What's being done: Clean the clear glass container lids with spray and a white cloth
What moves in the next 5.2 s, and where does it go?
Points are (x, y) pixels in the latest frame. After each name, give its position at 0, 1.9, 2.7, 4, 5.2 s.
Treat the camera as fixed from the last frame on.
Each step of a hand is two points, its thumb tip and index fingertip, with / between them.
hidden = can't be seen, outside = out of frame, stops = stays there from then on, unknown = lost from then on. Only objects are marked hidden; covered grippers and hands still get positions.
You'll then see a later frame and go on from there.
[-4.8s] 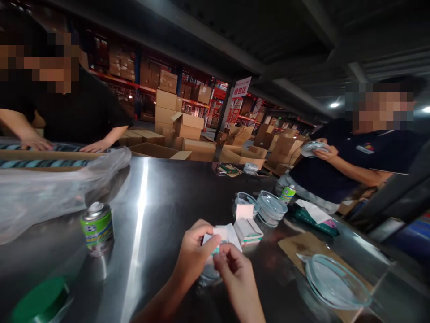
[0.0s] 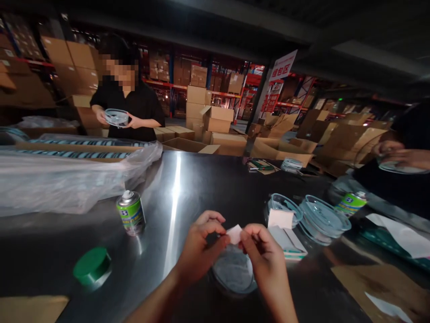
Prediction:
small white wipe: (234, 234) (227, 240) (303, 258) (237, 263) (243, 267)
left hand: (229, 235)/(229, 242) (231, 233)/(228, 232) (223, 224)/(223, 220) (239, 291)/(227, 238) (236, 303)/(227, 240)
right hand: (242, 232)/(241, 239) (233, 235)/(239, 245) (302, 247)/(302, 252) (230, 291)/(234, 261) (242, 295)/(237, 264)

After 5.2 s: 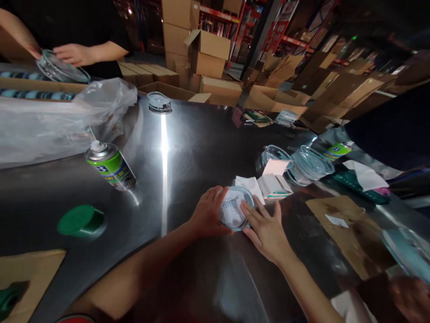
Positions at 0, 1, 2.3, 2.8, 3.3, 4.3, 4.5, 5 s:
small white wipe: (242, 208) (241, 209) hidden hidden hidden (234, 207) (240, 208) (231, 213)
right hand: (240, 227)/(236, 207) (239, 208)/(236, 207) unknown

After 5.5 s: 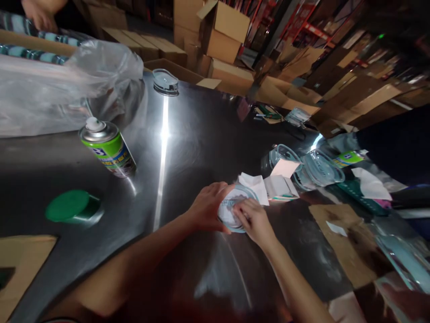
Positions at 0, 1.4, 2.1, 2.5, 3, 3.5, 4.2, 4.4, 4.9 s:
small white wipe: (234, 209) (236, 209) (243, 214) (245, 205) (244, 212) (234, 213) (248, 207) (240, 215) (266, 210)
right hand: (240, 207)/(240, 211) (241, 208)/(241, 212) (241, 210)/(240, 213) (242, 209)/(242, 213) (242, 210)/(242, 214) (240, 210)/(240, 215) (243, 210)/(242, 214) (243, 209)/(241, 215) (268, 210)/(267, 213)

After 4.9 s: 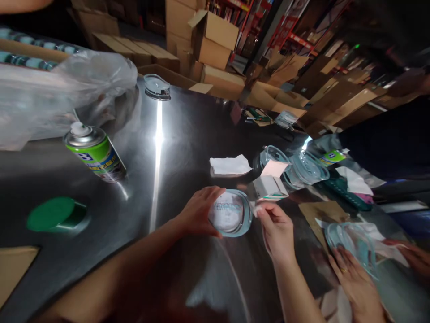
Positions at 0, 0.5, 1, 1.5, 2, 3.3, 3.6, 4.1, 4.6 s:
small white wipe: (254, 209) (268, 220) (259, 202) (248, 189) (246, 189) (251, 191) (255, 192) (257, 197) (256, 191)
clear lid with pale blue rim: (230, 213) (233, 216) (234, 221) stops
left hand: (221, 240)/(224, 190) (226, 239)/(227, 188) (267, 199)/(256, 202) (245, 183)/(242, 190) (239, 179)/(239, 187) (253, 195)/(248, 187) (255, 192)/(245, 197) (262, 196)/(258, 198) (247, 188)/(250, 184)
right hand: (255, 209)/(255, 212) (280, 220)/(273, 217) (271, 201)/(262, 191) (242, 190)/(251, 183) (262, 184)/(254, 191) (258, 193)/(261, 193) (259, 193)/(263, 184) (267, 195)/(260, 194) (253, 192)/(250, 182)

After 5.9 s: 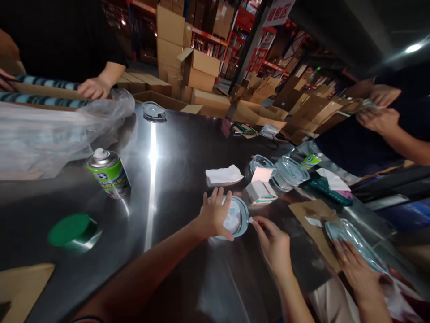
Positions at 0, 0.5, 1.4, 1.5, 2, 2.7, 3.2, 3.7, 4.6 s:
small white wipe: (251, 220) (233, 220) (235, 216) (234, 212) (232, 215) (263, 206) (269, 210) (267, 210) (249, 198)
white cloth: (224, 176) (224, 176) (224, 176) (224, 176) (224, 176) (221, 169) (214, 170) (181, 180) (180, 178)
left hand: (233, 240)/(230, 194) (236, 242)/(230, 195) (235, 241)/(231, 195) (235, 240)/(231, 195) (235, 240)/(230, 193) (215, 175)/(215, 167) (211, 170)/(210, 174) (198, 174)/(196, 174) (197, 176)/(195, 175)
right hand: (254, 222)/(251, 222) (234, 219)/(231, 222) (234, 216)/(232, 220) (233, 214)/(232, 219) (233, 213)/(232, 218) (269, 207)/(265, 209) (273, 209)/(266, 211) (269, 210)/(265, 209) (249, 202)/(250, 203)

